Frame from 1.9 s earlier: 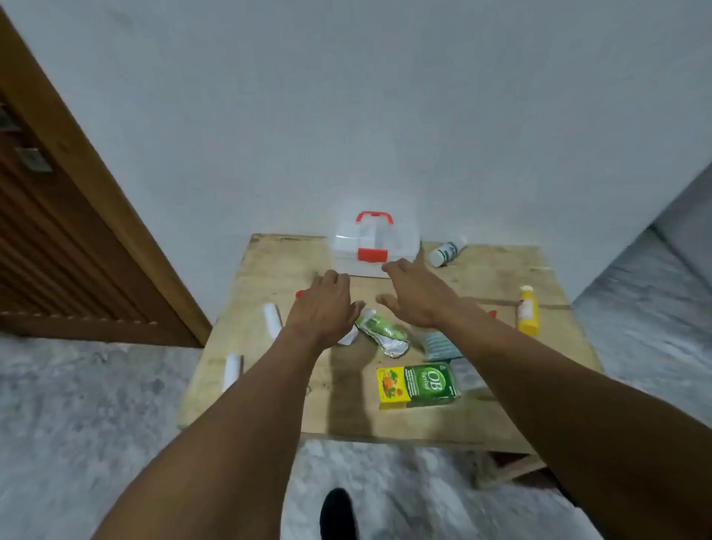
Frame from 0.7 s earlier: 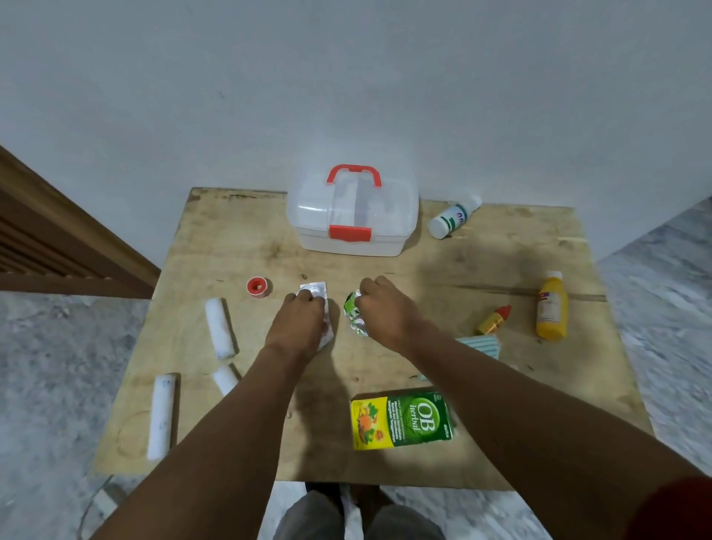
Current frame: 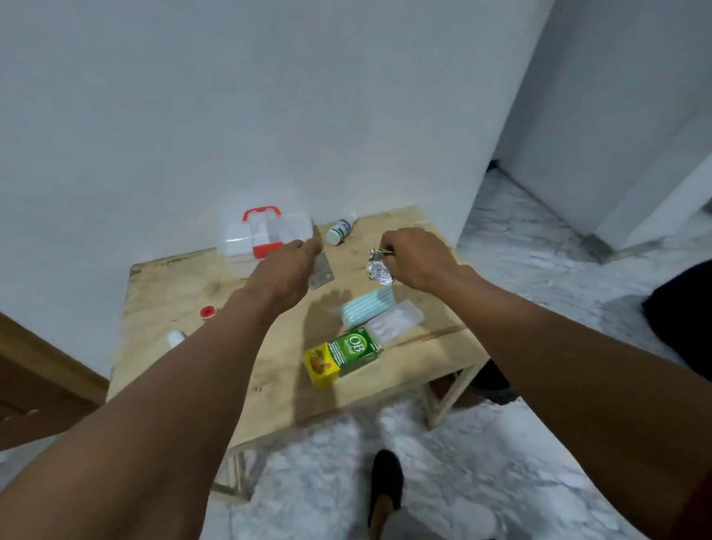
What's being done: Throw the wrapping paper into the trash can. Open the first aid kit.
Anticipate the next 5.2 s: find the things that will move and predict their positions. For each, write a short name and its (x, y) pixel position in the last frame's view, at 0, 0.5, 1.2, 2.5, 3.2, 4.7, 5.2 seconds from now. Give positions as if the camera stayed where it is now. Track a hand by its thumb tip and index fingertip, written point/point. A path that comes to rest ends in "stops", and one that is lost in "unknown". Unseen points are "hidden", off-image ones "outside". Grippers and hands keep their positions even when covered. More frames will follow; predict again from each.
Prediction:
white and clear wrapper: (320, 271) (537, 262) (556, 288) hidden hidden hidden hidden
green and silver foil wrapper: (379, 267) (596, 276) (588, 288) hidden hidden hidden hidden
first aid kit with clear lid and red handle: (265, 237) (265, 237) (265, 237) (265, 237) (265, 237) (270, 239) (278, 245)
left hand: (302, 271)/(314, 250) (532, 257)/(533, 243) (552, 281)/(554, 279) (508, 275)/(498, 270) (574, 139)/(547, 131) (233, 224)/(218, 216) (242, 229)/(220, 215)
right hand: (392, 254)/(385, 251) (613, 264)/(600, 261) (604, 280)/(594, 281) (527, 275)/(522, 273) (590, 126)/(580, 116) (270, 246)/(269, 257) (268, 240)/(267, 252)

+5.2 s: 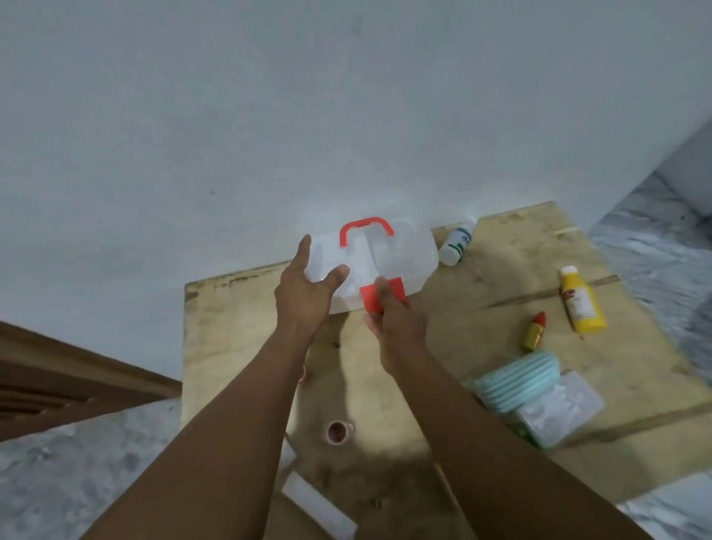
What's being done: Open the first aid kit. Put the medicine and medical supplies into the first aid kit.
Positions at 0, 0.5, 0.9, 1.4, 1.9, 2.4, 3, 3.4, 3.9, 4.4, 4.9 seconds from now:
first aid kit with clear lid and red handle: (370, 263) (368, 264) (379, 271) (396, 289) (403, 285) (401, 290) (408, 295) (401, 301) (396, 303) (398, 302) (407, 294)
green and yellow OB Herbal box: (493, 466) (493, 466) (493, 466) (493, 466) (493, 466) (493, 466) (493, 466) (493, 466) (480, 474) (483, 348) (422, 278)
left hand: (342, 263)/(305, 234) (348, 264)/(301, 238) (357, 276)/(304, 249) (385, 326)/(343, 286) (373, 322)/(328, 283) (371, 326)/(324, 288) (381, 326)/(315, 285) (394, 335)/(324, 288) (382, 329)/(325, 288) (400, 332)/(324, 286) (403, 327)/(352, 280)
right hand: (377, 279)/(372, 292) (399, 278)/(406, 266) (397, 280)/(406, 267) (413, 267)/(421, 256) (411, 182)/(408, 170) (413, 176)/(405, 148) (435, 217)/(444, 159) (472, 398)/(459, 349) (500, 494)/(474, 444) (499, 383)/(488, 314) (428, 278)/(424, 251)

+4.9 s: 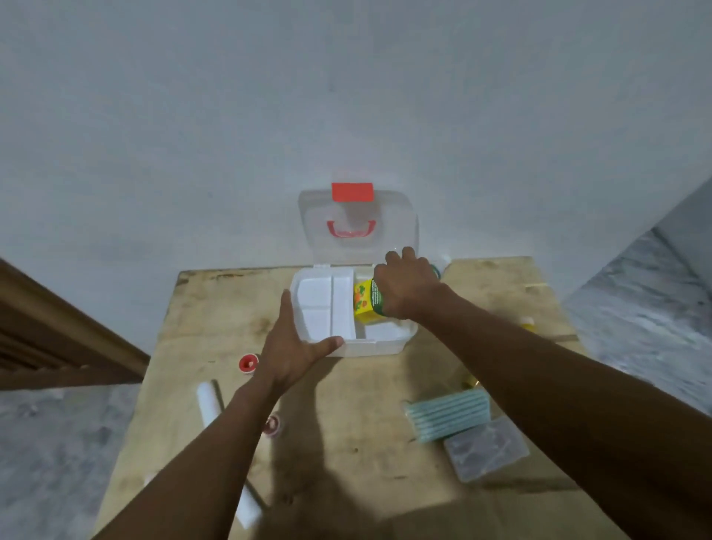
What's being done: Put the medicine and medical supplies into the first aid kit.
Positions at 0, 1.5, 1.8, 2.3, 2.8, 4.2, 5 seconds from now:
first aid kit with clear lid and red handle: (352, 308) (349, 318) stops
green and yellow OB Herbal box: (375, 299) (361, 310) stops
pack of teal face masks: (448, 414) (448, 414) (448, 414) (441, 410) (437, 326) (364, 341) (364, 338)
clear plastic supply packet: (486, 449) (486, 449) (486, 449) (486, 449) (486, 449) (486, 449) (475, 458)
left hand: (344, 337)/(309, 289) (340, 347)/(287, 296) (339, 347)/(288, 296) (340, 349)/(307, 304) (343, 352)/(298, 302) (340, 347)/(298, 301) (341, 351)/(301, 307)
right hand: (378, 299)/(381, 275) (442, 364)/(440, 343) (490, 429)/(479, 392) (467, 408)/(459, 380) (456, 342)/(465, 311) (361, 330)/(369, 330) (490, 473)/(476, 425)

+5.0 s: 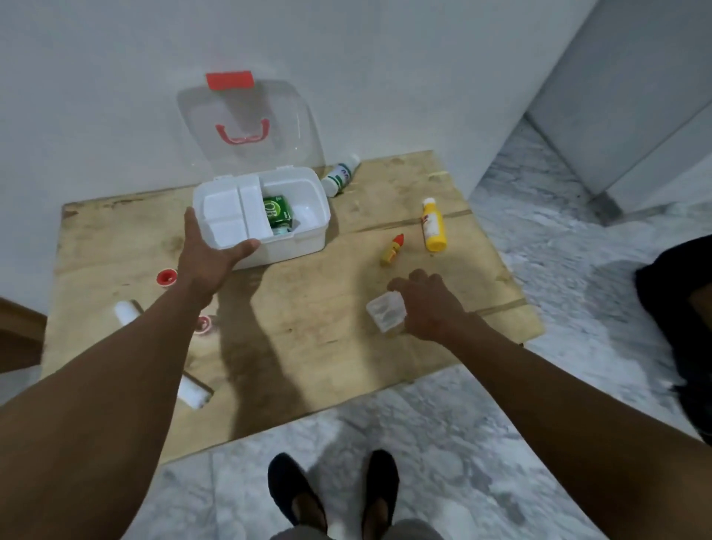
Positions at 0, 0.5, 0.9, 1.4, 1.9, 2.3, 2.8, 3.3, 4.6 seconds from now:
first aid kit with clear lid and red handle: (263, 215) (264, 217) (261, 216) (258, 212) (258, 210) (259, 210) (259, 212) (264, 213) (283, 209)
clear plastic supply packet: (389, 310) (392, 310) (354, 227) (289, 200) (276, 200) (272, 201) (285, 202) stops
yellow bottle with white cap: (433, 226) (433, 226) (433, 226) (433, 226) (433, 226) (433, 226) (433, 226) (433, 208) (343, 161)
left hand: (258, 243)/(210, 210) (261, 243)/(215, 212) (258, 245)/(212, 211) (257, 241)/(212, 202) (255, 236)/(207, 206) (256, 237)/(207, 206) (261, 233)/(209, 205) (262, 236)/(216, 209) (283, 228)/(224, 199)
right hand: (402, 318)/(390, 287) (408, 324)/(402, 288) (366, 250)/(376, 213) (309, 205)/(309, 184) (271, 214)/(275, 185) (278, 215)/(272, 184) (338, 210)/(340, 193) (419, 226)/(427, 209) (332, 164)/(348, 122)

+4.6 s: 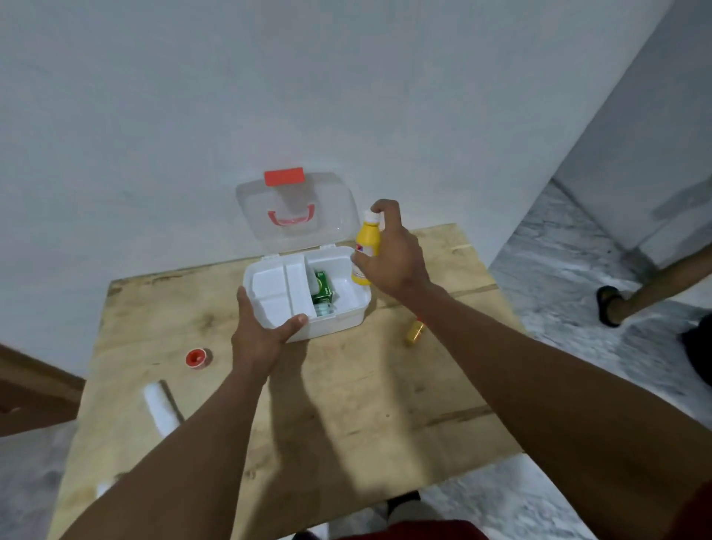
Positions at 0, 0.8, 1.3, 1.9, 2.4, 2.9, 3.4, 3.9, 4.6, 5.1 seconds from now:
first aid kit with clear lid and red handle: (308, 293) (303, 287) (302, 284) (303, 287) (309, 284) (311, 279) (309, 283) (302, 290) (298, 282) (300, 283)
yellow bottle with white cap: (366, 247) (341, 265) stops
white bottle with green label: (365, 249) (365, 249) (365, 249) (365, 249) (365, 249) (375, 246) (388, 242) (359, 252) (343, 280) (344, 280)
right hand: (356, 254)/(372, 216) (338, 272)/(342, 246) (340, 283)/(346, 253) (349, 270)/(359, 247) (372, 249)/(385, 244) (353, 247)/(375, 237) (378, 241)/(402, 215) (345, 265)/(367, 225) (349, 287)/(349, 267) (354, 279)/(350, 255)

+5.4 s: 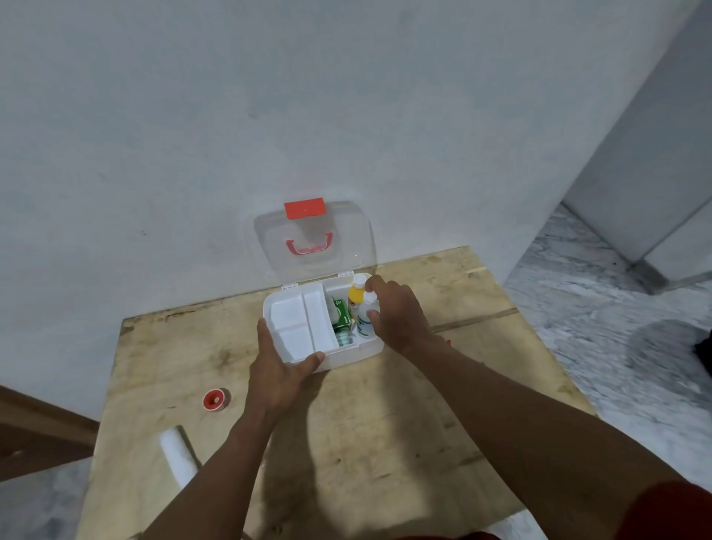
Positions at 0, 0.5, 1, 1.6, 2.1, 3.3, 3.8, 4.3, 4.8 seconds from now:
small yellow bottle with red cap: (439, 359) (438, 364) (437, 368) (428, 322) (358, 330) (345, 333) stops
left hand: (327, 350)/(279, 312) (330, 352)/(278, 319) (329, 352)/(275, 314) (331, 355)/(276, 319) (325, 352)/(272, 317) (325, 352)/(276, 317) (325, 352)/(276, 313) (328, 350)/(285, 310) (310, 363)/(265, 327)
right hand: (373, 313)/(370, 290) (402, 318)/(408, 299) (436, 346)/(447, 334) (424, 323)/(430, 307) (363, 325)/(367, 322) (347, 323)/(351, 309) (376, 317)/(383, 320) (350, 363)/(369, 283) (331, 363)/(362, 283)

